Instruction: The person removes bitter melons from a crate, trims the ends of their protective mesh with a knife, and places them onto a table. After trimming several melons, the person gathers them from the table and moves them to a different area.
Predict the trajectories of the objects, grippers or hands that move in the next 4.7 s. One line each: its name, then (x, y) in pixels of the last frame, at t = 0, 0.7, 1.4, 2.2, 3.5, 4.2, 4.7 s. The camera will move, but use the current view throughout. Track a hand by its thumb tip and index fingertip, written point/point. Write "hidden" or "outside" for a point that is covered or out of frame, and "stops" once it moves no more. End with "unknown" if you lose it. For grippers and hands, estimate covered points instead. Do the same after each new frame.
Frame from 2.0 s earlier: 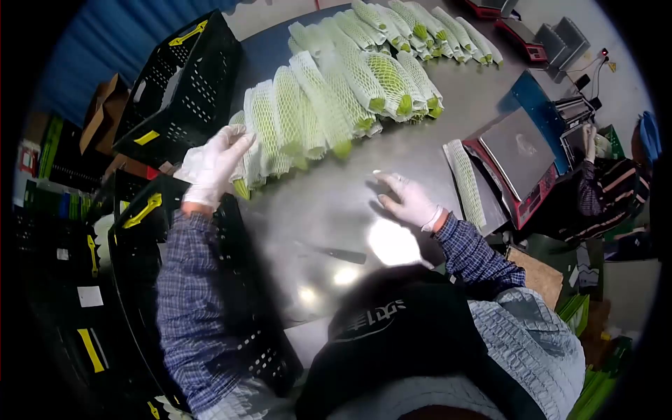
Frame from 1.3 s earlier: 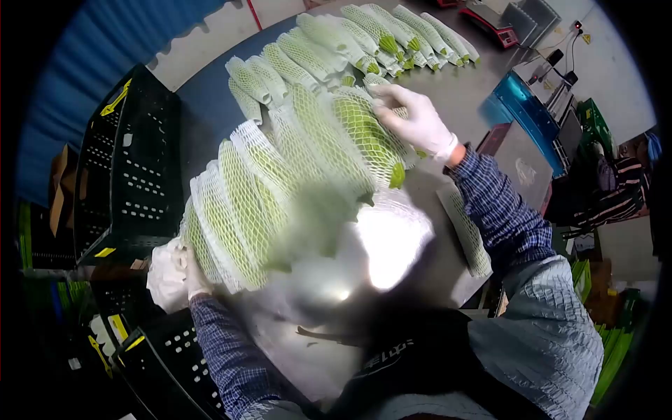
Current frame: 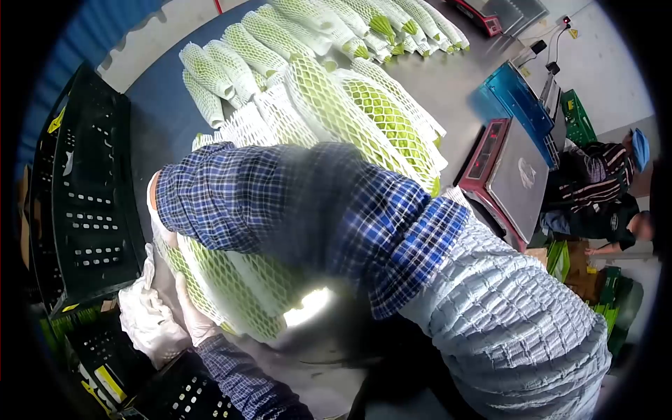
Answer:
pile of mesh-wrapped bitter melons: (304, 178) (348, 155) (350, 149) (381, 140) (343, 168) (334, 169) (326, 174)
bitter melon in white mesh: hidden hidden hidden (492, 77) (463, 76) (435, 70) (395, 60)
left hand: (178, 275)/(195, 262) (215, 256)/(234, 240) (213, 260)/(233, 244) stops
right hand: (175, 251)/(173, 231) (191, 207)/(176, 191) (406, 69)/(411, 66) (438, 118)/(423, 60) (457, 97)/(457, 70) (452, 105)/(453, 66) (383, 56)/(376, 53)

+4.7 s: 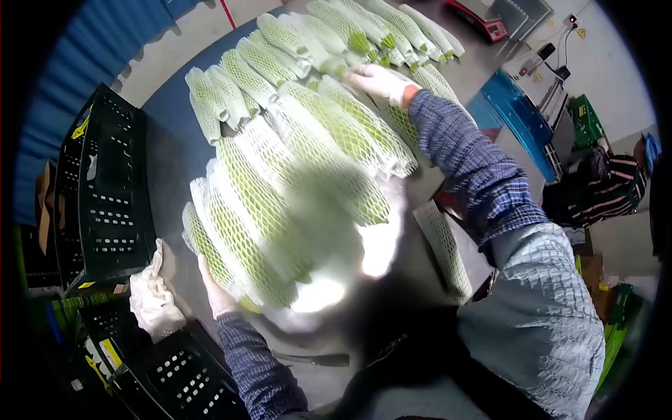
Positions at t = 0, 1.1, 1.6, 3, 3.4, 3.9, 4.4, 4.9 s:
pile of mesh-wrapped bitter melons: (294, 189) (313, 178) (335, 163) (358, 153) (367, 146) (339, 162) (337, 190) (337, 190)
curved knife: (315, 360) (315, 360) (315, 360) (315, 360) (315, 360) (315, 360) (315, 360) (301, 361)
bitter melon in white mesh: (355, 82) (365, 105) (396, 90) hidden hidden hidden hidden hidden
left hand: (200, 256)/(219, 241) (213, 245)/(229, 236) (231, 225)/(247, 217) (259, 220)/(273, 210) (280, 211)/(287, 206) (260, 230)/(271, 220) (290, 418)/(270, 407) outside
right hand: (344, 79)/(345, 73) (338, 83)/(334, 91) (382, 69)/(381, 69) (475, 97)/(490, 112) (477, 87)/(490, 103) (467, 98)/(464, 89) (357, 304)/(343, 291) (320, 375)/(300, 363)

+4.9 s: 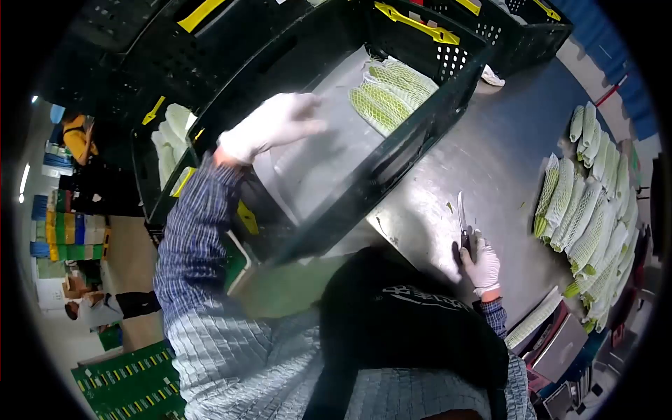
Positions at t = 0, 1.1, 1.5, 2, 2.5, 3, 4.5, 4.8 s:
curved knife: (463, 229) (514, 185) (635, 169) (429, 249) (537, 219) (559, 209) (555, 212) (557, 237)
bitter melon in white mesh: (380, 111) (319, 53) (449, 72) (533, 138) (483, 143) (488, 150) (468, 192) (452, 201)
left hand: (325, 126)/(320, 103) (304, 34)/(334, 37) (455, 147)/(449, 71) (496, 221)/(511, 176) (435, 163)/(474, 197) (447, 185)/(503, 186) (513, 248)/(527, 231) (495, 236)/(514, 216)
right hand: (464, 251)/(477, 230) (499, 196)/(499, 198) (602, 136)/(614, 96) (500, 238)/(528, 211) (523, 234)/(530, 194) (537, 215)/(535, 179) (510, 223)/(513, 208) (503, 239)/(509, 230)

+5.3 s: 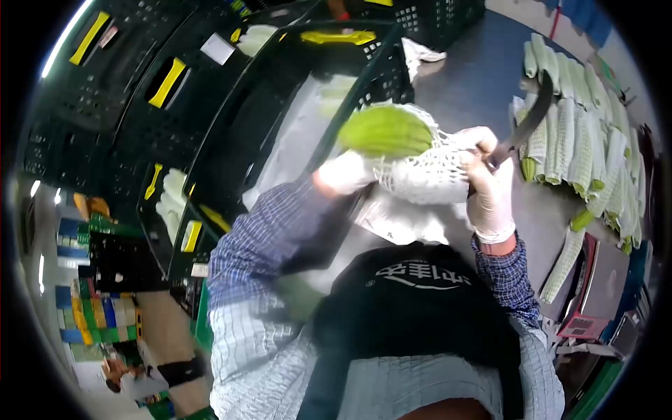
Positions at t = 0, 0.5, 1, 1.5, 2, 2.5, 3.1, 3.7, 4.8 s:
curved knife: (520, 134) (535, 137) (565, 141) (558, 142) (551, 142) (552, 141) (544, 142) (562, 148) (553, 149)
bitter melon in white mesh: (401, 150) (454, 136) (468, 151) (461, 153) (458, 153) (457, 152) (454, 151) (452, 148) (467, 174)
left hand: (414, 167)/(431, 133) (433, 199)/(447, 162) (423, 196)/(426, 163) (416, 181)/(409, 154) (413, 170)/(402, 145) (409, 176)/(400, 149) (413, 170)/(401, 144) (417, 187)/(419, 156) (435, 222)/(447, 203)
right hand: (459, 156)/(455, 144) (492, 137)/(486, 132) (516, 131)/(510, 111) (506, 139)/(504, 117) (511, 146)/(503, 124) (512, 142)/(502, 124) (504, 146)/(498, 127) (529, 137)/(516, 127) (519, 143)/(511, 136)

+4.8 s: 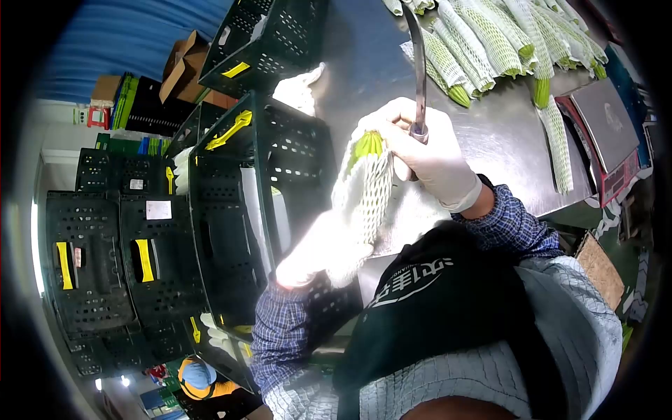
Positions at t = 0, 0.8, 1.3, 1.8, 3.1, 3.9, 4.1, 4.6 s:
curved knife: (420, 97) (435, 95) (429, 92) (429, 91) (366, 118) (355, 147) (390, 124) (398, 94)
bitter melon in white mesh: (362, 194) (368, 193) (366, 177) (367, 178) (282, 412) hidden hidden hidden
bitter melon in white mesh: hidden hidden hidden hidden (281, 188) (281, 188) (281, 188) (294, 177)
left hand: (372, 249)/(378, 220) (375, 244)/(371, 196) (367, 236)/(359, 200) (366, 237)/(358, 201) (271, 413)/(266, 399) (217, 292)/(210, 280) (267, 221)/(269, 219) (299, 167)/(297, 170)
right hand: (379, 130)/(369, 129) (387, 124)/(372, 131) (392, 110)/(371, 126) (385, 113)/(372, 126) (349, 140)/(339, 142) (344, 166)/(339, 163) (374, 142)/(370, 139) (386, 108)/(380, 110)

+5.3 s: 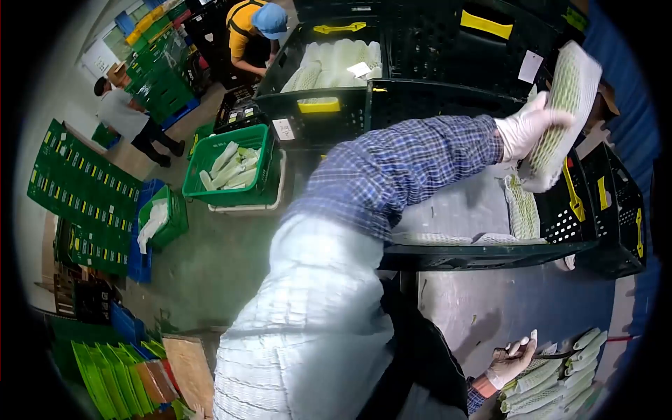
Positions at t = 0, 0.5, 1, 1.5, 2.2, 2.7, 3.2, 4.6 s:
curved knife: (543, 356) (596, 341) (608, 298) hidden hidden hidden (451, 248) (555, 269)
bitter melon in white mesh: (560, 115) (572, 156) (571, 217) (558, 198) (545, 196) (516, 200) (541, 194) (523, 168)
left hand: (569, 126)/(566, 112) (549, 224)/(564, 172) (521, 242)/(533, 199) (532, 223)/(534, 189) (528, 222)/(525, 188) (486, 226)/(496, 199) (536, 212)/(550, 176) (509, 132)/(536, 160)
right hand: (534, 342)/(535, 330) (586, 315)/(590, 296) (596, 263)/(615, 241) (559, 244)/(581, 228) (534, 236)/(556, 215) (452, 240)/(471, 189) (477, 262)/(500, 203) (555, 249)/(583, 228)

